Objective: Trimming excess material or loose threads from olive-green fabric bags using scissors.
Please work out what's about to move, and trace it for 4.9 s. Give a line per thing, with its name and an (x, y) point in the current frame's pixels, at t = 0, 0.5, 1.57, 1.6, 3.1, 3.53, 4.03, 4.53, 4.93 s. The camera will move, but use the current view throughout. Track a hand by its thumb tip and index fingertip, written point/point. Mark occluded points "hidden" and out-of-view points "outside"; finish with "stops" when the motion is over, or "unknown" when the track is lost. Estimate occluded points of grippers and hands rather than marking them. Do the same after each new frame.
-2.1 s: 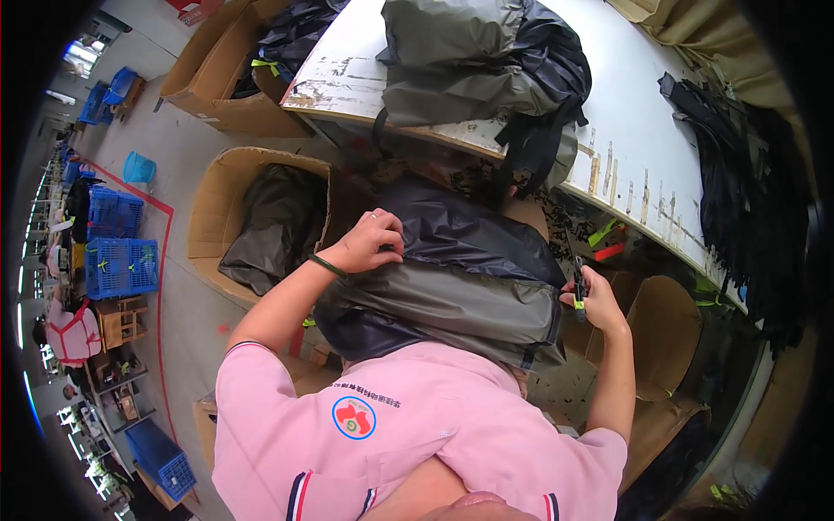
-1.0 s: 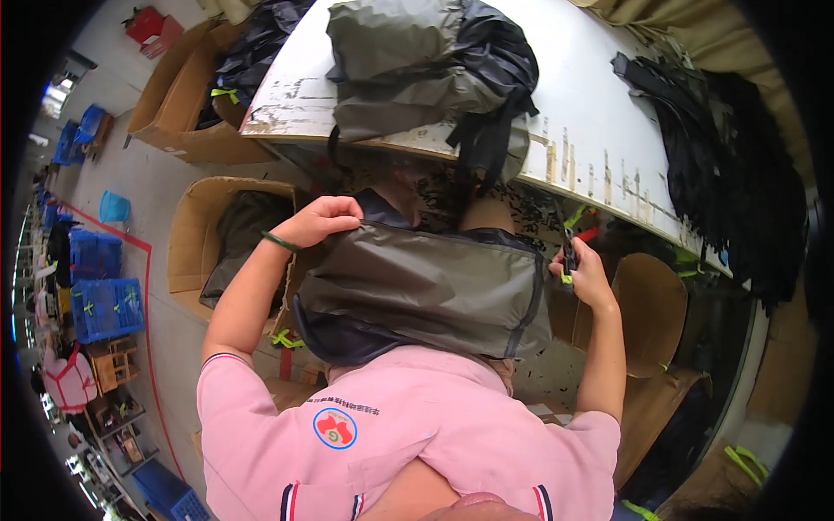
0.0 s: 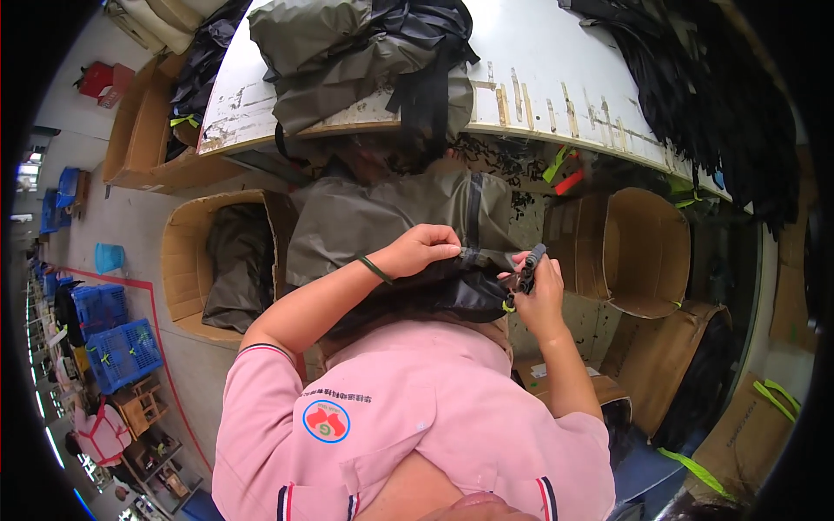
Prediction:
black scissors with neon ribbon: (526, 274) (513, 257) (523, 271) (523, 271) (509, 269) (485, 68) outside hidden (763, 126)
olive-green and black fabric bag: (397, 241) (387, 239) (390, 245) (391, 246) (386, 253) (248, 254) (226, 269) stops
olive-green and black fabric bag: (358, 42) (358, 42) (358, 42) (358, 42) (358, 42) (358, 42) (336, 24) outside (478, 181)
left hand: (460, 254)/(457, 258) (463, 275)/(478, 257) (472, 266)/(481, 258) (472, 267)/(481, 259) (340, 297)/(343, 279) (162, 315)/(162, 314) (244, 218)/(238, 199) (407, 71)/(397, 52) (338, 89)/(359, 77)
right hand: (506, 280)/(519, 263) (497, 270)/(506, 259) (534, 299)/(557, 276) (535, 299)/(558, 276) (498, 283)/(510, 272) (456, 90)/(475, 88) outside unknown

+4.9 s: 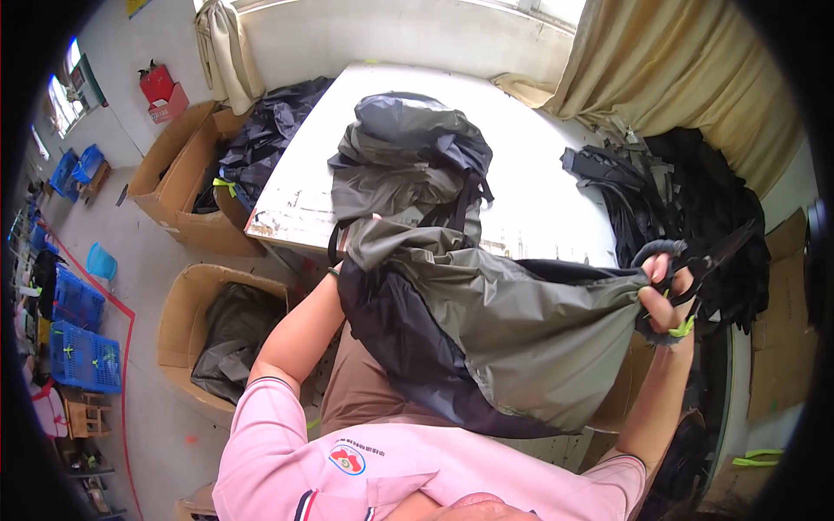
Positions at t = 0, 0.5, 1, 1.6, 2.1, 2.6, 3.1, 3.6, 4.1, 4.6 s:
black scissors with neon ribbon: (691, 274) (548, 388) (543, 383) (543, 375) (513, 356) (395, 354) (413, 352) (413, 352) (437, 351) (566, 381)
olive-green and black fabric bag: (489, 326) (413, 377) (421, 382) (417, 388) (412, 391) (388, 387) (393, 385) (394, 385) (399, 386) (412, 381)
left hand: (393, 230)/(408, 223) (283, 392)/(291, 388) (354, 383)/(362, 370) (334, 351)/(331, 350) (344, 385)/(342, 376) (356, 371)/(355, 360) (364, 363)/(369, 353) (368, 363)/(375, 352) (367, 363)/(375, 353) (335, 337)/(339, 329)
right hand: (644, 296)/(661, 277) (538, 401)/(545, 392) (531, 397)/(536, 387) (528, 388)/(537, 380) (503, 373)/(520, 360) (392, 377)/(400, 362) (425, 373)/(435, 340) (424, 374)/(433, 345) (440, 375)/(457, 352) (552, 412)/(563, 391)

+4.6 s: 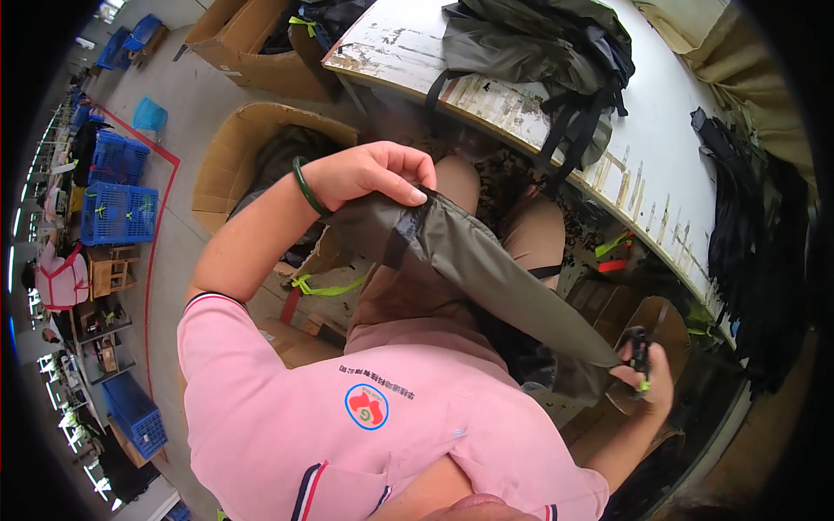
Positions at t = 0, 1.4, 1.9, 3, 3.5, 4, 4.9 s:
black scissors with neon ribbon: (639, 352) (576, 314) (601, 324) (607, 341) (564, 284) (625, 38) hidden
olive-green and black fabric bag: (489, 280) (500, 232) (499, 233) (492, 253) (479, 259) (269, 191) (278, 211)
olive-green and black fabric bag: (541, 42) (541, 42) (541, 42) (541, 42) (541, 42) (542, 27) (673, 277)
left hand: (426, 199)/(434, 191) (420, 190)/(415, 203) (420, 196)/(418, 202) (389, 223)/(389, 205) (362, 238)/(385, 228) (247, 233)/(244, 216) (588, 112)/(609, 151)
right hand: (611, 378)/(630, 360) (561, 300)/(561, 307) (585, 311)/(594, 313) (585, 340)/(603, 337) (554, 293)/(570, 287) (603, 51)/(625, 52) unknown

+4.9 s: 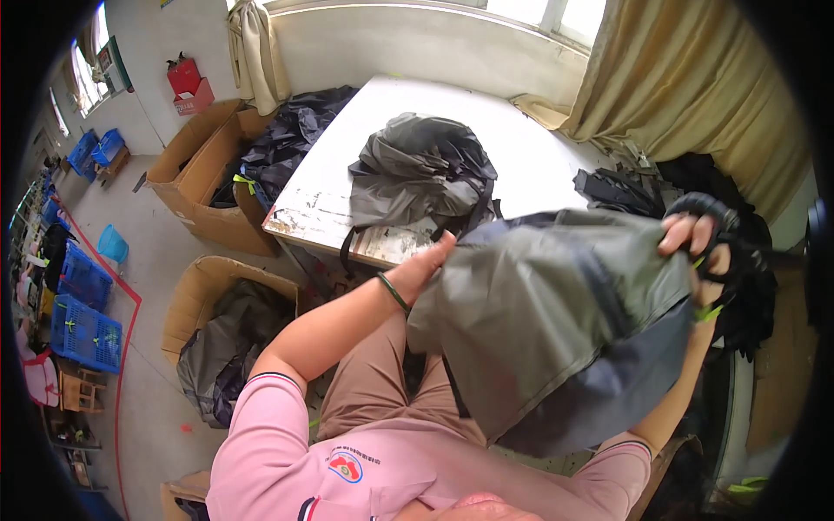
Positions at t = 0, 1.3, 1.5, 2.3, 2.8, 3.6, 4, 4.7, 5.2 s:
black scissors with neon ribbon: (723, 247) (459, 335) (434, 328) (519, 313) (526, 353) (517, 352) (458, 344) (435, 343) (508, 362)
olive-green and black fabric bag: (554, 326) (396, 382) (383, 363) (390, 350) (408, 374) (417, 372) (405, 375) (400, 382) (395, 356)
left hand: (448, 234)/(477, 255) (355, 365)/(348, 361) (339, 361)/(319, 360) (303, 304)/(295, 299) (373, 340)/(374, 331) (367, 332)/(367, 321) (375, 345)/(377, 334) (385, 353)/(389, 345) (365, 305)/(364, 295)
right hand: (688, 252)/(699, 248) (433, 357)/(444, 342) (411, 357)/(422, 334) (482, 339)/(494, 330) (507, 369)/(518, 359) (502, 368)/(513, 358) (464, 368)/(482, 344) (444, 367)/(459, 341) (491, 378)/(512, 368)

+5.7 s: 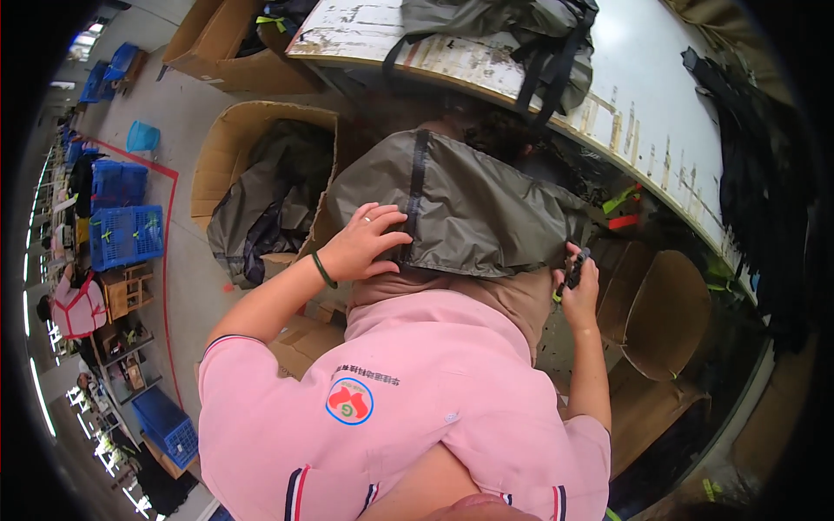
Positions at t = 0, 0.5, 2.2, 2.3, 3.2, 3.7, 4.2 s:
black scissors with neon ribbon: (573, 268) (595, 272) (572, 297) (571, 297) outside (642, 16) (724, 307)
olive-green and black fabric bag: (456, 211) (477, 219) (466, 214) (466, 214) (248, 207) (260, 180) (260, 180)
olive-green and black fabric bag: (502, 20) (502, 20) (502, 20) (502, 20) outside outside (606, 80)
left hand: (398, 262)/(399, 245) (385, 227)/(380, 217) (526, 283)/(529, 279) (526, 282)/(529, 278) (256, 232)/(249, 214) (370, 101)/(373, 78) outside
right hand: (561, 273)/(571, 253) (570, 286)/(584, 284) (574, 323)/(599, 314) (574, 322)/(600, 314) outside (599, 20)/(626, 16) (689, 290)/(708, 294)

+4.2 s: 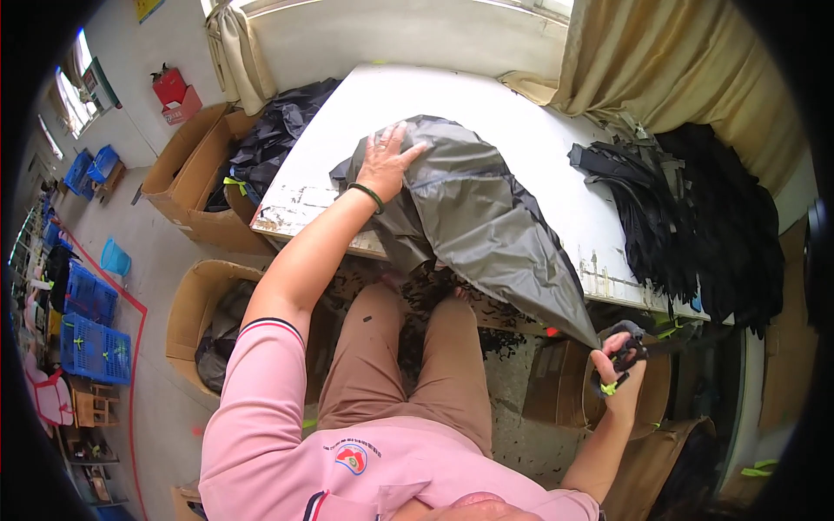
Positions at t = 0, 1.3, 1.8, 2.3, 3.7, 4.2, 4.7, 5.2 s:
black scissors with neon ribbon: (633, 350) (488, 342) (525, 352) (404, 349) (432, 342) (509, 420) (501, 428) (505, 392)
olive-green and black fabric bag: (482, 228) (414, 371) (401, 378) (385, 391) (372, 388) (377, 382) (401, 378) (403, 374)
left hand: (396, 169)/(421, 147) (343, 351)/(342, 333) (343, 358)/(339, 346) (345, 364)/(340, 353) (342, 346)/(333, 335) (342, 334)/(336, 317) (445, 436)/(447, 428) (346, 404)/(358, 397)
right hand: (595, 355)/(614, 350) (489, 353)/(494, 341) (514, 361)/(524, 355) (413, 374)/(431, 349) (429, 364)/(452, 348) (499, 438)/(509, 421) (492, 440)/(500, 430) (494, 403)/(505, 394)

